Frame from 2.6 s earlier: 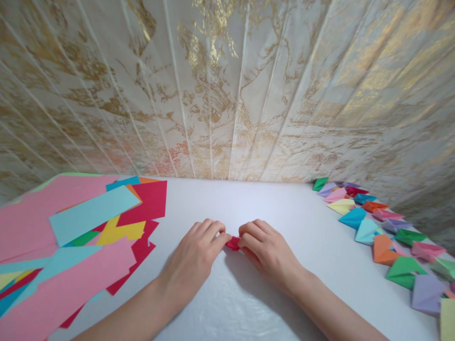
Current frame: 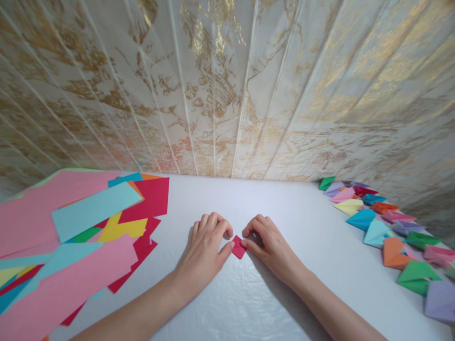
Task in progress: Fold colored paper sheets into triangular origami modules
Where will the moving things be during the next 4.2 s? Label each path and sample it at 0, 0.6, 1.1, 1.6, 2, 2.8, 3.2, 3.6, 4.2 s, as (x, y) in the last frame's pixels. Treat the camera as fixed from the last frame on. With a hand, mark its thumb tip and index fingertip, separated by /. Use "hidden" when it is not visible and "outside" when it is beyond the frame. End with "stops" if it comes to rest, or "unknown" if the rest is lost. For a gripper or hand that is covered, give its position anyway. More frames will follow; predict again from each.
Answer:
small red folded paper: (239, 247) (238, 249) (234, 247) (230, 222) (242, 235) (236, 233) (236, 235) (238, 234) (235, 237)
left hand: (228, 241)/(230, 240) (225, 242)/(232, 239) (222, 246)/(233, 244) (227, 226)/(224, 229) (234, 237)/(232, 228) (235, 237)/(231, 243) (237, 237)/(228, 246) (233, 231)/(223, 228) (237, 234)/(230, 254)

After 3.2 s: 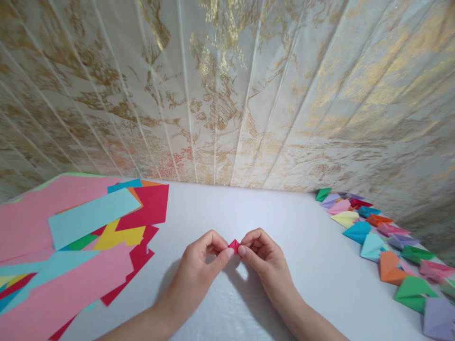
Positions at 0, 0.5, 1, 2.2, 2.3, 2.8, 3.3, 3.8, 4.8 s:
small red folded paper: (235, 246) (236, 245) (233, 248) (235, 252) (235, 254) (234, 250) (236, 249) (236, 253) (241, 258)
left hand: (235, 248)/(226, 257) (232, 242)/(222, 238) (235, 245)/(227, 266) (235, 250)/(233, 255) (235, 249)/(233, 255) (225, 249)/(235, 252) (233, 250)/(235, 252) (238, 257)/(237, 259) (233, 266)/(239, 263)
right hand: (239, 245)/(244, 248) (241, 244)/(246, 244) (236, 247)/(235, 245) (232, 257)/(225, 242) (232, 256)/(225, 243) (239, 250)/(230, 240) (238, 250)/(238, 244) (238, 251)/(241, 254) (243, 245)/(246, 248)

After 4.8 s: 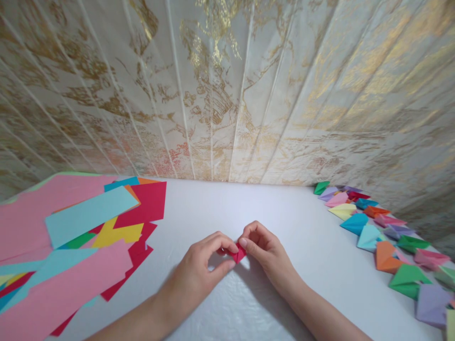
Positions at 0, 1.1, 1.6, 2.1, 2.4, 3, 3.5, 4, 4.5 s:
small red folded paper: (238, 252) (230, 250) (241, 238) (231, 248) (231, 248) (233, 246) (227, 244) stops
left hand: (231, 260)/(237, 257) (229, 246)/(221, 244) (233, 248)/(235, 249) (228, 242)/(224, 261) (229, 243)/(225, 262) (233, 248)/(225, 265) (232, 247)/(231, 253) (228, 249)/(230, 244) (226, 241)/(224, 248)
right hand: (240, 239)/(243, 242) (233, 248)/(242, 246) (240, 242)/(244, 247) (233, 255)/(230, 256) (234, 249)/(235, 255) (234, 248)/(242, 246) (236, 243)/(238, 245) (231, 250)/(230, 251) (237, 240)/(239, 246)

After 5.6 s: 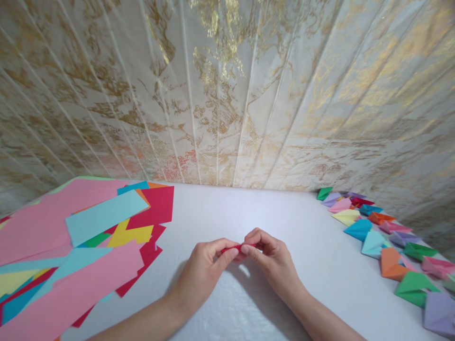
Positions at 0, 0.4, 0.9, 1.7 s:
left hand: (240, 249)/(245, 257) (236, 248)/(240, 248) (229, 249)/(233, 245) (226, 258)/(232, 241)
right hand: (241, 246)/(245, 256) (244, 244)/(247, 251) (245, 243)/(243, 240) (248, 253)/(241, 241)

